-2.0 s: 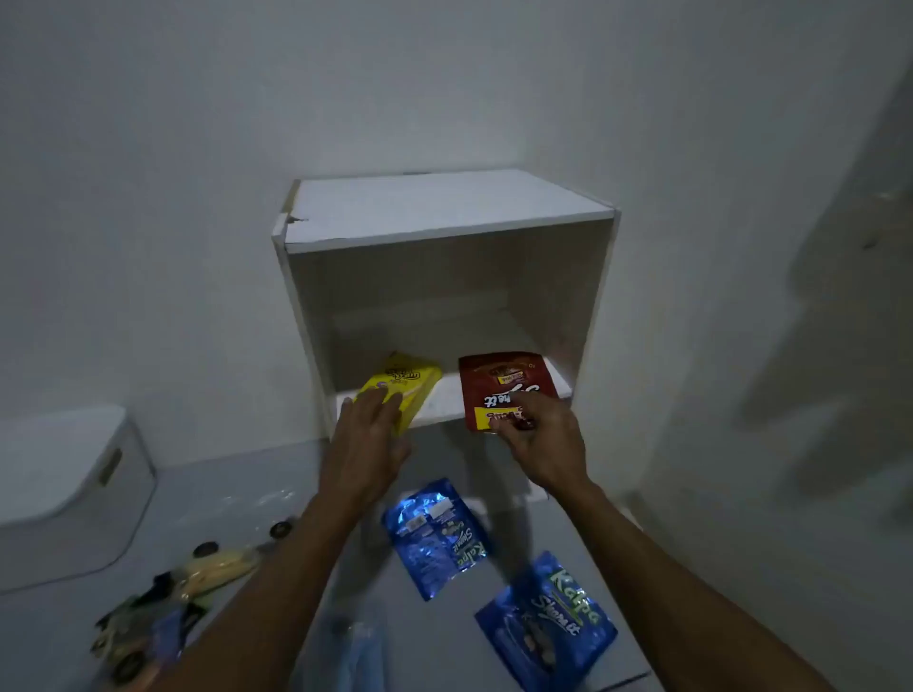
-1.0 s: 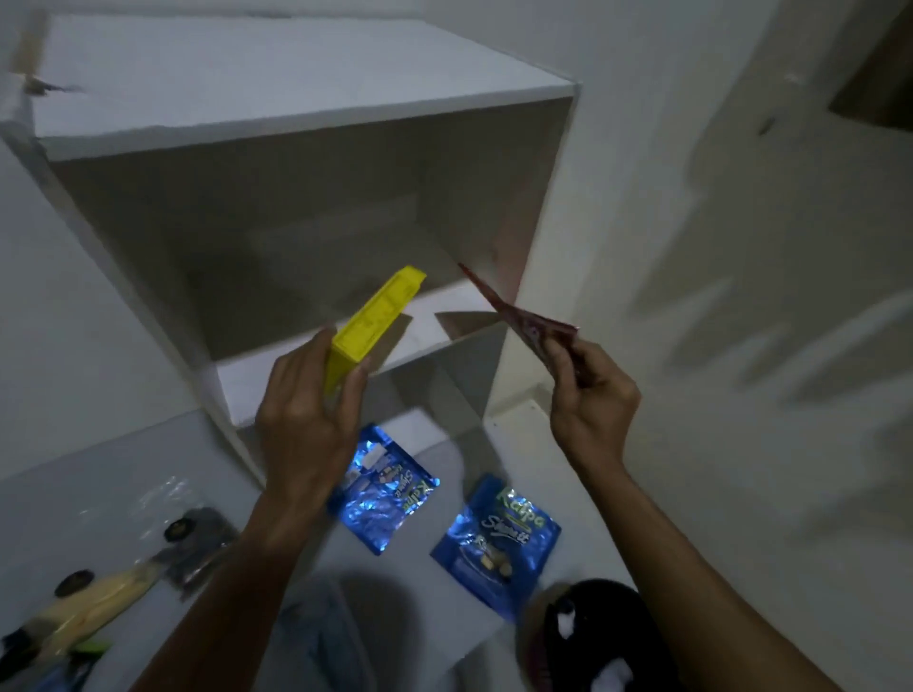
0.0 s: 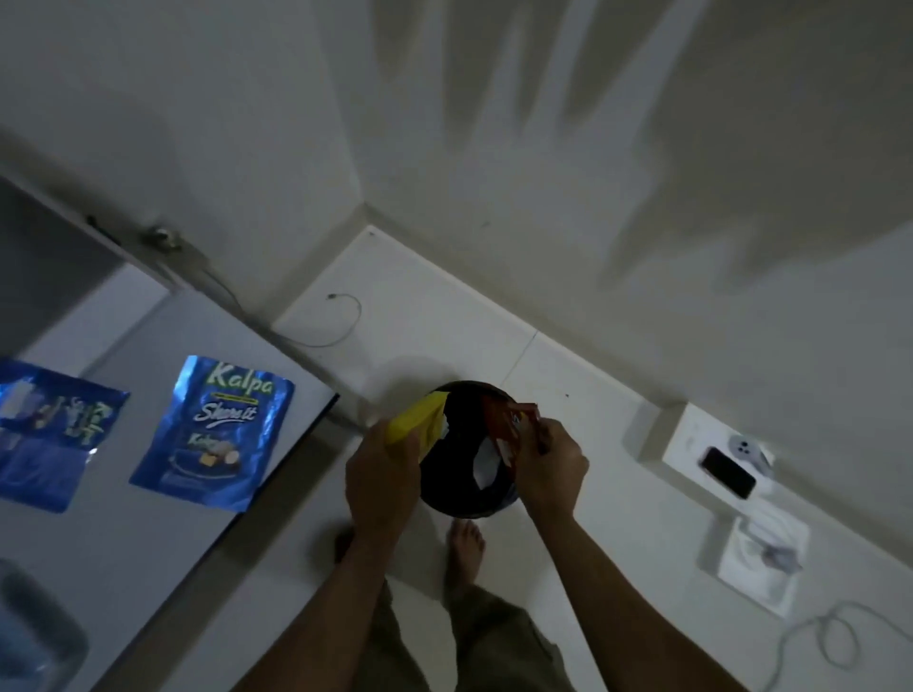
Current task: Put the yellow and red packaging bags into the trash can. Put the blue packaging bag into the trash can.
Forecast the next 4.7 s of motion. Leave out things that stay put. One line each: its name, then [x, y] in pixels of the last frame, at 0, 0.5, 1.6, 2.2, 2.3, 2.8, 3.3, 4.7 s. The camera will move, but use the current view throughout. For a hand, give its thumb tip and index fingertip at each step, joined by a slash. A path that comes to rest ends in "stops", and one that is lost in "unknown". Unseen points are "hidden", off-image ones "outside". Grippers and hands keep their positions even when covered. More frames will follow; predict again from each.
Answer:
yellow snack box: [418, 421] [453, 436] [453, 436] [453, 436] [453, 436] [453, 436] [453, 436] hidden
red snack pouch: [508, 425] [475, 442] [475, 442] [475, 442] [475, 442] [475, 442] [475, 442] hidden
blue Kalpa snack pouch: [50, 431] [50, 431] [50, 431] [60, 428] [76, 427] [105, 435] [83, 419] hidden
blue Kalpa snack pouch: [215, 431] [215, 431] [215, 431] [227, 436] [235, 435] [245, 445] [214, 437] hidden
left hand: [416, 427]/[401, 433] [449, 429]/[415, 416] [23, 580]/outside outside outside outside outside [450, 394]/[423, 391]
right hand: [534, 422]/[530, 430] [510, 419]/[522, 410] [189, 475]/[211, 447] [155, 393]/[187, 353] [163, 392]/[192, 350] [185, 393]/[195, 376] [184, 385]/[200, 389] [520, 388]/[537, 387]

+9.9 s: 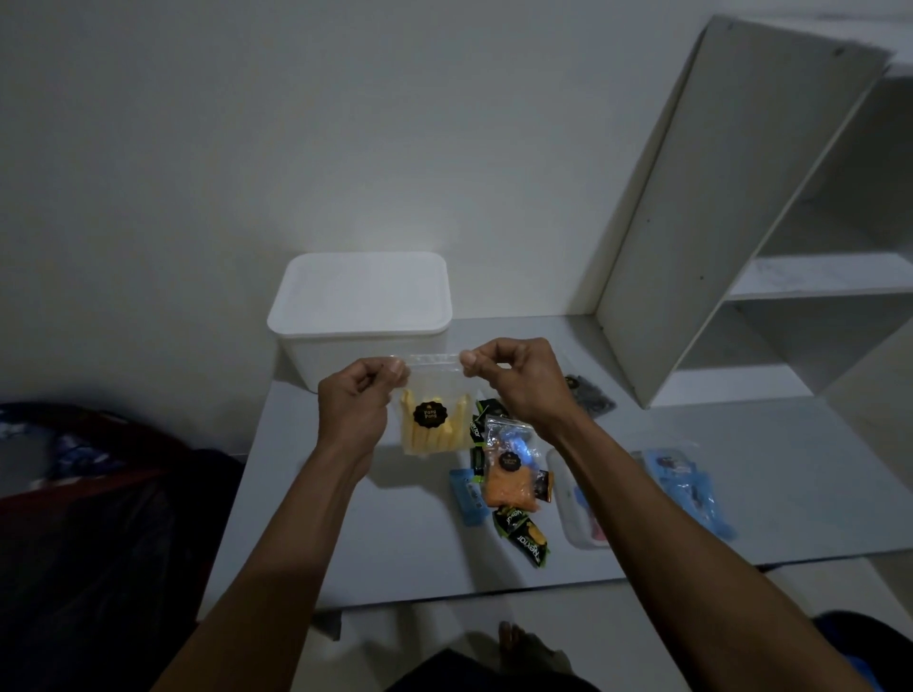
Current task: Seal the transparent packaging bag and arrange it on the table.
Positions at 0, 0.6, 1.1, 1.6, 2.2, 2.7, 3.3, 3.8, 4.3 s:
clear zip bag of yellow sticks: [434, 408] [448, 406] [456, 405] [445, 393] [441, 391] [480, 386] [537, 317] [509, 288] [496, 293]
left hand: [398, 363]/[402, 365] [417, 357]/[425, 360] [444, 353]/[443, 375] [425, 360]/[436, 368] [416, 340]/[411, 349] [453, 336]/[455, 340] [509, 308]/[511, 305] [486, 278]/[487, 279] [473, 284]/[471, 284]
right hand: [464, 351]/[466, 368] [471, 342]/[463, 360] [458, 367]/[456, 377] [459, 377]/[456, 389] [470, 362]/[468, 374] [524, 355]/[522, 360] [566, 304]/[565, 312] [524, 276]/[525, 281] [510, 278]/[513, 283]

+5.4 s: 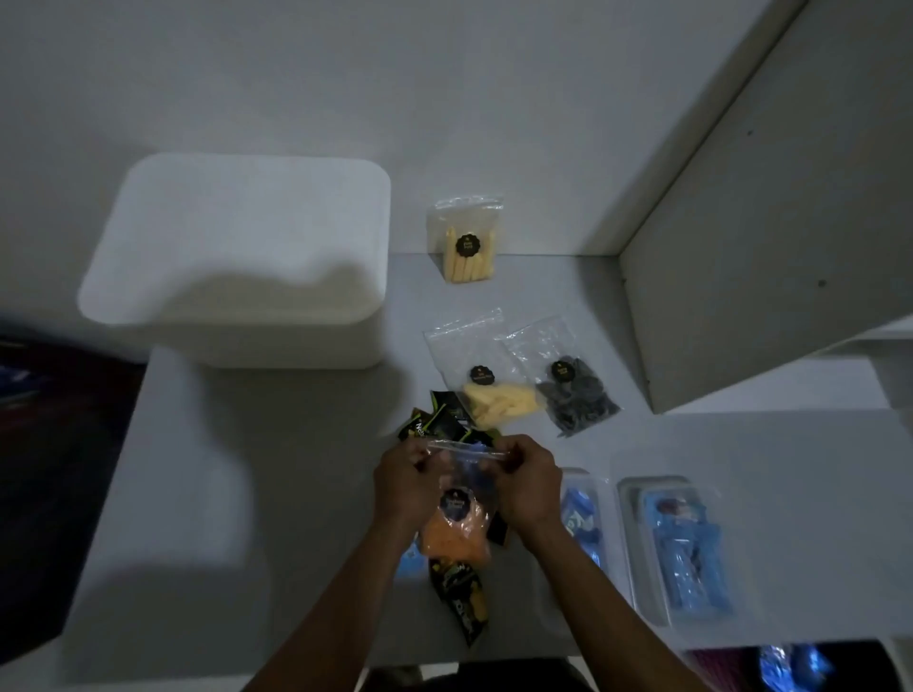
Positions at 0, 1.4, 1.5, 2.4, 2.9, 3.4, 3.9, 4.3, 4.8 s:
clear zip bag of orange snacks: [456, 507] [294, 690] [290, 677] [240, 650] [238, 630] [222, 651] [236, 648] [215, 601] [237, 597]
left hand: [441, 457]/[444, 455] [180, 646]/[189, 672] [166, 651]/[180, 668] [149, 605]/[143, 637] [131, 589]/[109, 620] [114, 580]/[118, 617] [132, 592]/[169, 636] [123, 569]/[161, 601] [190, 600]/[207, 631]
right hand: [487, 466]/[491, 451] [242, 642]/[255, 639] [255, 637]/[275, 623] [251, 624]/[279, 612] [264, 606]/[291, 584] [209, 617]/[241, 597] [205, 597]/[221, 622] [231, 591]/[233, 591] [252, 578]/[247, 582]

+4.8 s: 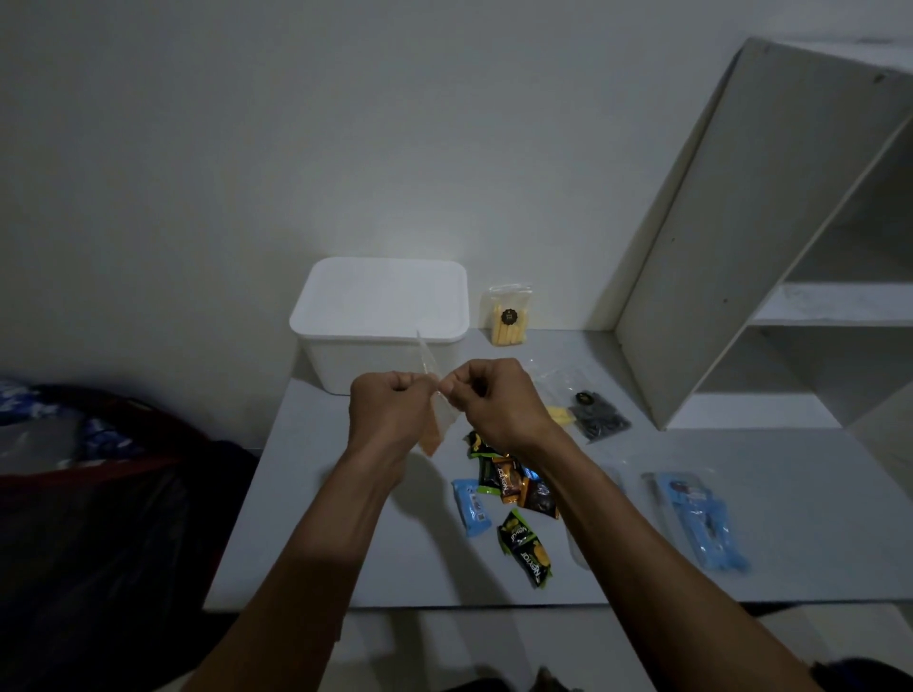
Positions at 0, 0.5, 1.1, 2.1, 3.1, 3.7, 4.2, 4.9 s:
clear zip bag of orange snacks: [432, 408] [437, 417] [456, 428] [572, 360] [560, 335] stops
clear zip bag of pale wafers: [553, 405] [553, 405] [553, 405] [553, 405] [553, 405] [553, 405] [530, 398] [545, 341]
left hand: [430, 377]/[439, 388] [431, 395]/[438, 401] [437, 371]/[438, 374] [571, 305]/[571, 306] [560, 290]/[555, 293] [513, 373]/[483, 380] [517, 379]/[516, 379] [510, 301]/[510, 302]
right hand: [449, 383]/[444, 390] [453, 389]/[450, 407] [504, 390]/[500, 394] [622, 305]/[621, 310] [598, 295]/[603, 295] [543, 376]/[544, 372] [545, 386]/[547, 377] [568, 293]/[565, 298]

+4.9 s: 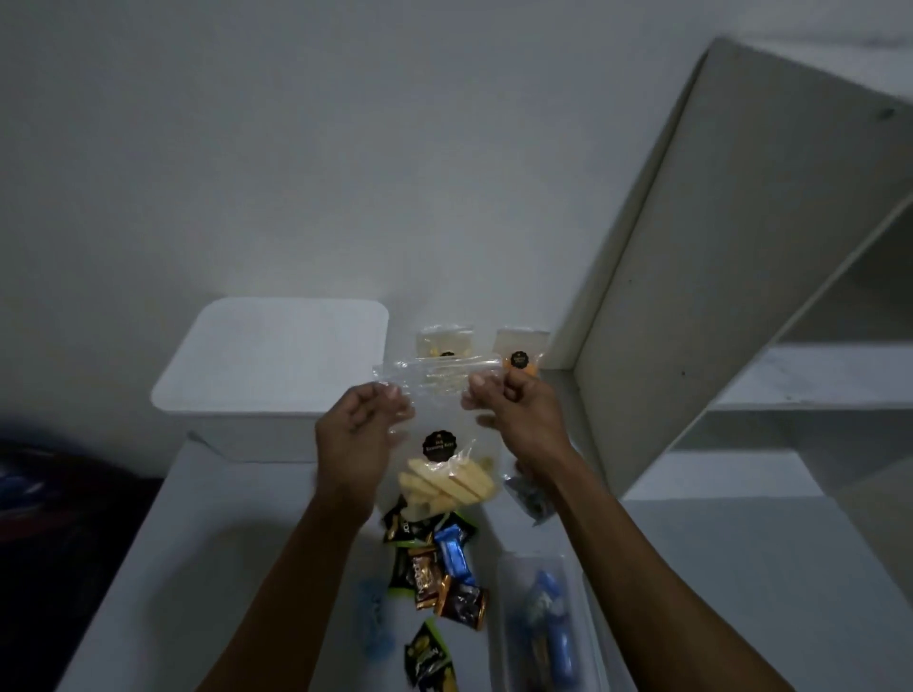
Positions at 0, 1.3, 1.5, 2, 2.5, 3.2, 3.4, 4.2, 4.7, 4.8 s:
clear zip bag of pale wafers: [442, 445] [385, 478] [382, 482] [388, 484] [386, 484] [401, 477] [412, 470] [400, 490] [401, 472] [388, 467]
left hand: [395, 395]/[398, 393] [366, 404]/[369, 403] [369, 404]/[372, 408] [376, 413]/[373, 411] [369, 408]/[364, 406] [369, 401]/[366, 398] [342, 388]/[348, 395] [384, 401]/[384, 402] [369, 401]/[373, 427] [360, 397]/[365, 426]
right hand: [475, 380]/[472, 385] [394, 401]/[403, 401] [391, 410]/[405, 409] [416, 413]/[427, 416] [432, 411]/[446, 412] [461, 397]/[465, 407] [482, 389]/[480, 400] [418, 416]/[423, 428] [395, 404]/[404, 439] [396, 414]/[402, 439]

